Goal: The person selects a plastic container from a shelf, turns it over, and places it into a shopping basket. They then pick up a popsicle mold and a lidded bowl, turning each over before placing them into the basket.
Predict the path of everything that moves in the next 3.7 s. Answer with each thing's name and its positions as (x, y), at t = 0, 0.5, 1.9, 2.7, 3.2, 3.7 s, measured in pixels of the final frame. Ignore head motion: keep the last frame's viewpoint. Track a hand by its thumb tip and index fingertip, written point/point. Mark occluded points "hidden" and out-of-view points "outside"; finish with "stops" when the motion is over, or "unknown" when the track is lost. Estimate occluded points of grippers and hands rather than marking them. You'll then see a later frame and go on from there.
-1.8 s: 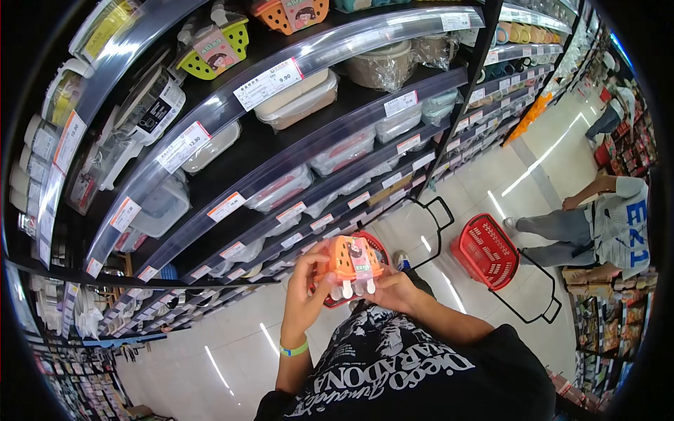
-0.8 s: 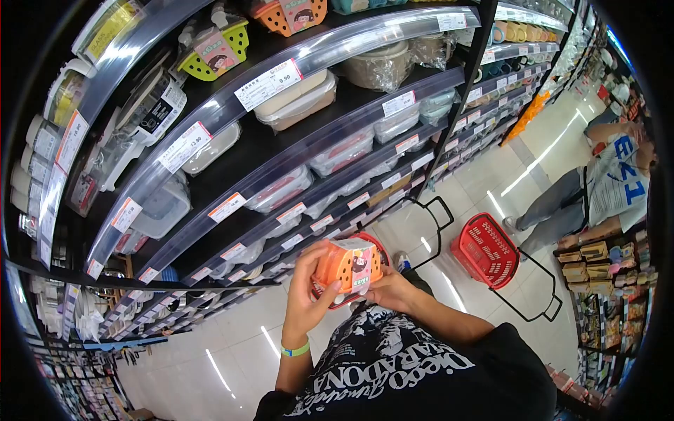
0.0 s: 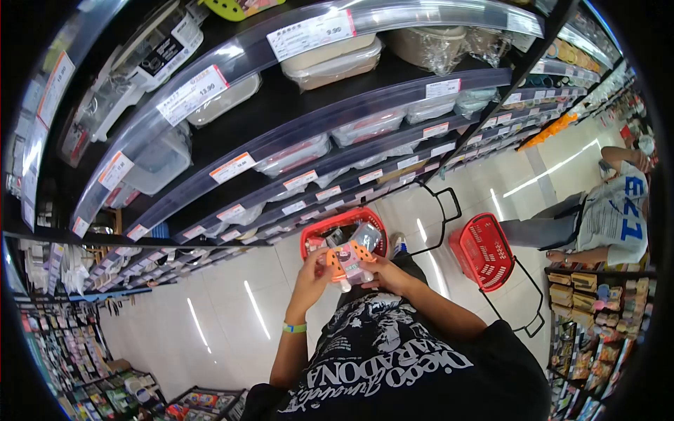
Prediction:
orange popsicle mold: (348, 260) (371, 275) (348, 235) stops
left hand: (332, 270)/(329, 252) (343, 311)/(343, 306) (334, 333)/(334, 330) (325, 304)/(328, 302) (333, 304)/(335, 302) (335, 300)/(335, 298)
right hand: (362, 264)/(356, 261) (372, 270)/(376, 275) (388, 266)/(391, 267) (400, 275)/(404, 274) (430, 183)/(431, 182) (440, 62)/(444, 77)

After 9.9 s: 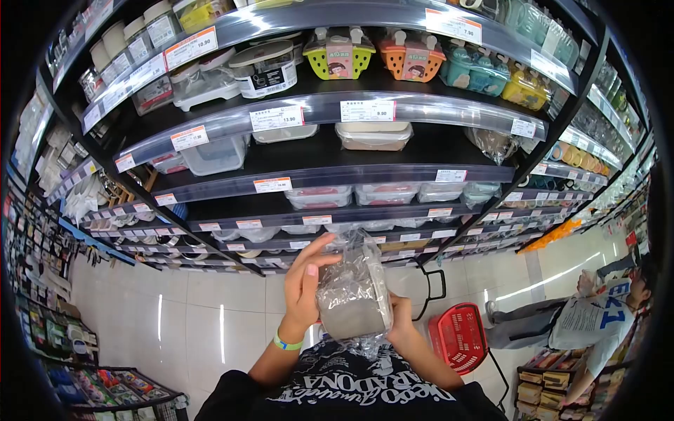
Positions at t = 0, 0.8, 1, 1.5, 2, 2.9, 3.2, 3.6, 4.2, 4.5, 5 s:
beige lidded bowl in plastic wrap: (354, 295) (351, 296) (350, 293) (344, 298) (352, 314) (331, 318) (338, 312) (369, 280) (370, 288) (375, 300) (379, 297)
left hand: (311, 264)/(338, 258) (326, 261)/(319, 259) (314, 258)/(312, 269) (292, 252)/(296, 276) (304, 263)/(319, 268) (300, 285)/(312, 274) (300, 279)/(315, 269) (306, 282)/(322, 273) (318, 280)/(336, 280) (317, 280)/(334, 278) (324, 284)/(343, 278)
right hand: (384, 302)/(369, 281) (382, 297)/(364, 289) (386, 295)/(369, 284) (394, 302)/(380, 288) (415, 317)/(410, 316) (408, 328)/(388, 333) (423, 313)/(394, 302) (436, 291)/(415, 272) (429, 327)/(417, 338) (420, 332)/(402, 343) (375, 334)/(354, 333)

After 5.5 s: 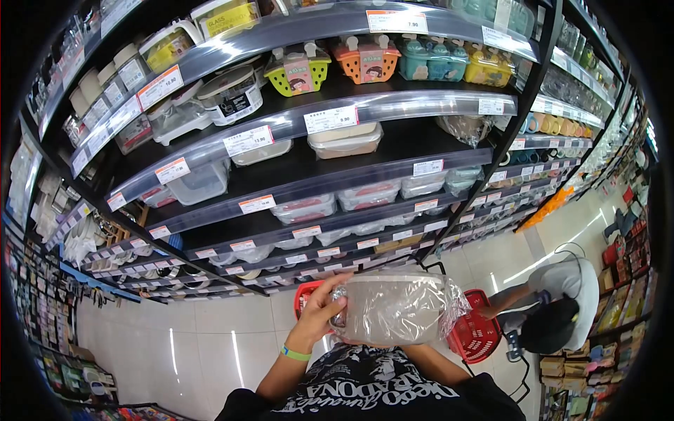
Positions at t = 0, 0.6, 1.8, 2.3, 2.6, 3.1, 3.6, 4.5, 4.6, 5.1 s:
beige lidded bowl in plastic wrap: (392, 308) (389, 292) (390, 290) (369, 288) (339, 281) (344, 293) (342, 286) (337, 317) (336, 320) (327, 348)
left hand: (346, 301)/(349, 277) (362, 314)/(354, 276) (355, 332)/(357, 292) (341, 322)/(332, 270) (324, 317)/(321, 283) (310, 328)/(316, 300) (296, 284)/(312, 274) (307, 296)/(319, 288) (306, 301)/(318, 293) (317, 346)/(321, 339)
right hand: (355, 325)/(347, 317) (351, 329)/(347, 315) (373, 282)/(365, 267) (398, 274)/(387, 259) (381, 291)/(382, 253) (385, 287)/(380, 266) (391, 282)/(382, 273) (378, 306)/(375, 285) (373, 309)/(372, 290) (354, 358)/(353, 316)

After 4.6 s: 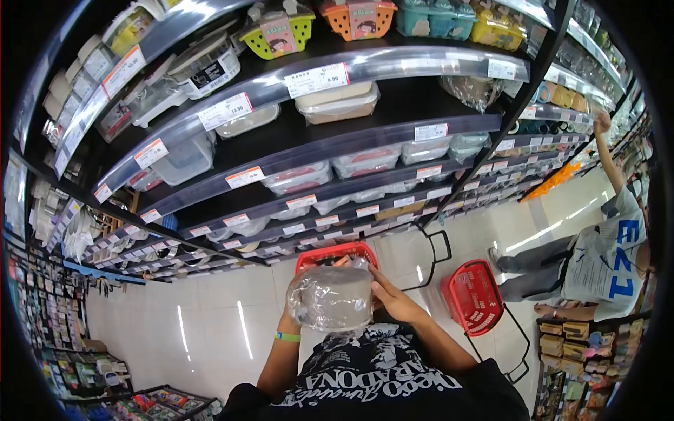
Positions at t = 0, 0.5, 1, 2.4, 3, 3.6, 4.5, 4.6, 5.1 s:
beige lidded bowl in plastic wrap: (333, 298) (325, 327) (343, 292) (321, 268) stops
left hand: (301, 279)/(314, 269) (315, 323)/(320, 314) (316, 306)/(324, 309) (305, 349)/(309, 346) (303, 342)/(308, 333) (323, 346)/(325, 344) (352, 383)/(353, 381) (356, 381)/(357, 378) (309, 393)/(309, 391)
right hand: (371, 288)/(371, 265) (352, 338)/(351, 292) (352, 293)/(362, 290) (395, 331)/(397, 328) (387, 330)/(392, 331) (392, 358)/(392, 352) (411, 395)/(409, 390) (408, 397)/(407, 391) (382, 381)/(383, 379)

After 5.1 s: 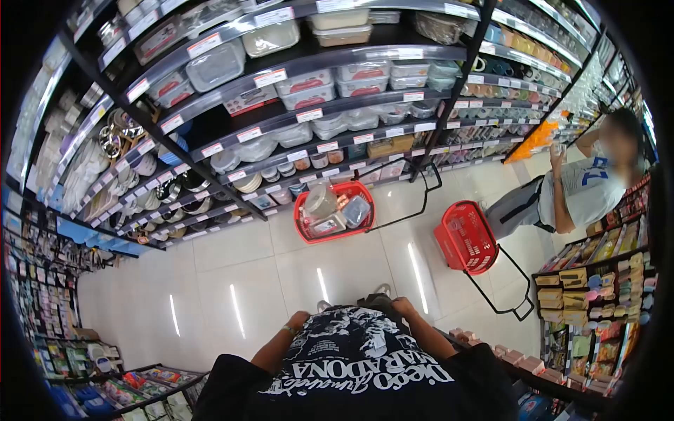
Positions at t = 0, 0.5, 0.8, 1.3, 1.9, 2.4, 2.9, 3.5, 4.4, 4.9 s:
beige lidded bowl in plastic wrap: (320, 201) (320, 201) (320, 201) (320, 201) (320, 201) (320, 201) (320, 201) (320, 201) (341, 212) (343, 191)
left hand: (314, 319)/(314, 319) (282, 330)/(283, 329) (280, 325)/(283, 323) (285, 318)/(288, 319) (302, 276)/(303, 276) (318, 238)/(319, 240) (325, 241)/(325, 245) (321, 224)/(320, 226) (335, 257)/(337, 261) (316, 240)/(320, 242)
right hand: (390, 305)/(390, 305) (362, 302)/(364, 302) (353, 297)/(354, 297) (354, 281)/(355, 281) (366, 242)/(366, 242) (386, 245)/(386, 247) (364, 228)/(365, 234) (331, 203)/(344, 203) (352, 201)/(358, 206) (363, 183)/(359, 187)

